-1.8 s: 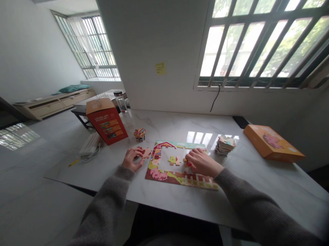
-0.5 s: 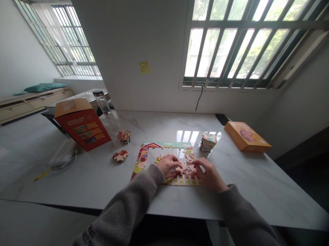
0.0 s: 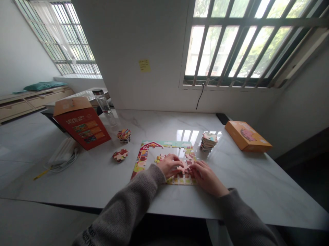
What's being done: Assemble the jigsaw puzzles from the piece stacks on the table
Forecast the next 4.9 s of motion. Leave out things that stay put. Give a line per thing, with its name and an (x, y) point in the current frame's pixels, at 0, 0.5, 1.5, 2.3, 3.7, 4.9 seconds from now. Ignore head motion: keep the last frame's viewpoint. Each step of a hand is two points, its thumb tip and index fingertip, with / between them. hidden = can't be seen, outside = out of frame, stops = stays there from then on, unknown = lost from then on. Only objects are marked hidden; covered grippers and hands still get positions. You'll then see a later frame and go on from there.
pink jigsaw piece with brown spots: (120, 154) (120, 154) (120, 154) (121, 155) (182, 159) (184, 160)
left hand: (181, 171)/(183, 168) (182, 173)/(183, 173) (182, 179)/(190, 175) (124, 156)/(126, 153) (176, 160)/(182, 154) (182, 164)/(187, 161)

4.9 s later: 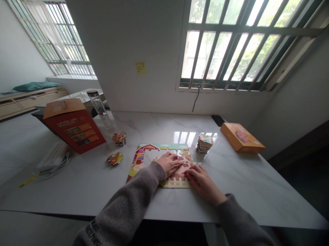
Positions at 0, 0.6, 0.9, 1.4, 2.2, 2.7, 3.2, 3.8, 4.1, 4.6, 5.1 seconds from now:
green and pink jigsaw piece: (158, 163) (158, 163) (158, 163) (158, 163) (154, 159) (159, 156) (177, 154) (173, 153) (166, 164) stops
left hand: (179, 167)/(183, 164) (180, 171)/(183, 165) (161, 154)/(163, 152) (148, 164)/(150, 160) (151, 162)/(154, 158) (157, 161)/(160, 156) (176, 157)/(179, 153) (171, 156)/(174, 151) (165, 167)/(169, 162) (164, 165)/(168, 162) (166, 164)/(170, 162)
right hand: (190, 175)/(183, 174) (189, 175)/(184, 175) (190, 176)/(183, 173) (191, 172)/(185, 171) (185, 157)/(179, 156) (187, 156)/(182, 155) (188, 159)/(182, 157) (186, 160)/(180, 159) stops

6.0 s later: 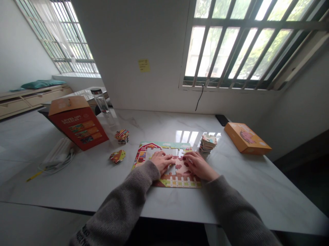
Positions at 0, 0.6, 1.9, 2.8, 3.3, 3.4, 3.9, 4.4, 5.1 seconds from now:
left hand: (169, 166)/(175, 163) (171, 167)/(175, 163) (168, 174)/(172, 170) (164, 165)/(169, 163) (168, 175)/(170, 173) (168, 175)/(170, 173) (126, 156)/(129, 153) (118, 161)/(118, 155) (116, 161)/(116, 158)
right hand: (188, 161)/(183, 159) (187, 161)/(182, 159) (187, 161)/(182, 159) (187, 161)/(183, 160) (175, 171)/(171, 170) stops

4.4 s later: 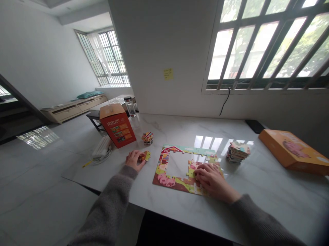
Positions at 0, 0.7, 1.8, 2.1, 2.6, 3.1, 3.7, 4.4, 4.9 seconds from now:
brown and green jigsaw piece: (144, 156) (145, 156) (164, 162) (176, 167) (172, 167) (169, 170) stops
left hand: (144, 160)/(144, 155) (143, 160)/(143, 157) (165, 169)/(161, 164) (168, 170)/(168, 167) (170, 173)/(169, 162) (158, 165)/(161, 160) (159, 171)/(165, 169) (162, 177)/(169, 173) (162, 178)/(170, 173)
right hand: (199, 178)/(194, 175) (199, 177)/(194, 175) (176, 166)/(173, 153) (177, 164)/(179, 164) (178, 166)/(182, 167) (178, 174)/(174, 169) (174, 176)/(171, 173) stops

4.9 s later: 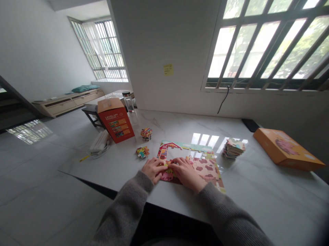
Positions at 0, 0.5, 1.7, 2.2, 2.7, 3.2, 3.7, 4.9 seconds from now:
teal and yellow jigsaw piece: (142, 152) (142, 152) (173, 163) (179, 157) (178, 159) (177, 165) stops
left hand: (160, 173)/(168, 168) (151, 160)/(154, 153) (169, 168)/(174, 157) (176, 163)/(173, 155) (174, 166)/(174, 156) (167, 162)/(173, 163) (171, 165)/(174, 167) (164, 162)/(167, 159)
right hand: (174, 169)/(167, 167) (174, 173)/(168, 171) (176, 163)/(174, 156) (180, 158)/(185, 159) (181, 165)/(180, 153) (183, 171)/(179, 168) (184, 171)/(178, 172) (188, 173)/(181, 175)

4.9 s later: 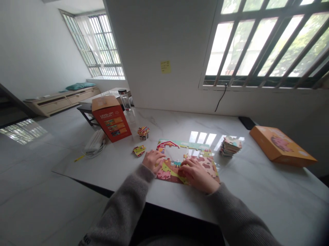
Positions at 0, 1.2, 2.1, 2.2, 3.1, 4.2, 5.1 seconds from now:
yellow-green jigsaw piece: (139, 150) (151, 153) (195, 151) (196, 150) (196, 152) (199, 155) (195, 154)
left hand: (161, 160)/(165, 157) (148, 158)/(148, 153) (181, 161)/(183, 153) (180, 161)/(183, 155) (190, 153)/(193, 149) (195, 160)/(199, 155) (140, 152)/(143, 148)
right hand: (185, 171)/(179, 173) (184, 171)/(179, 171) (199, 155)/(196, 149) (200, 154)/(197, 149) (201, 155)/(198, 150) (204, 154)/(198, 155) (202, 155)/(197, 153)

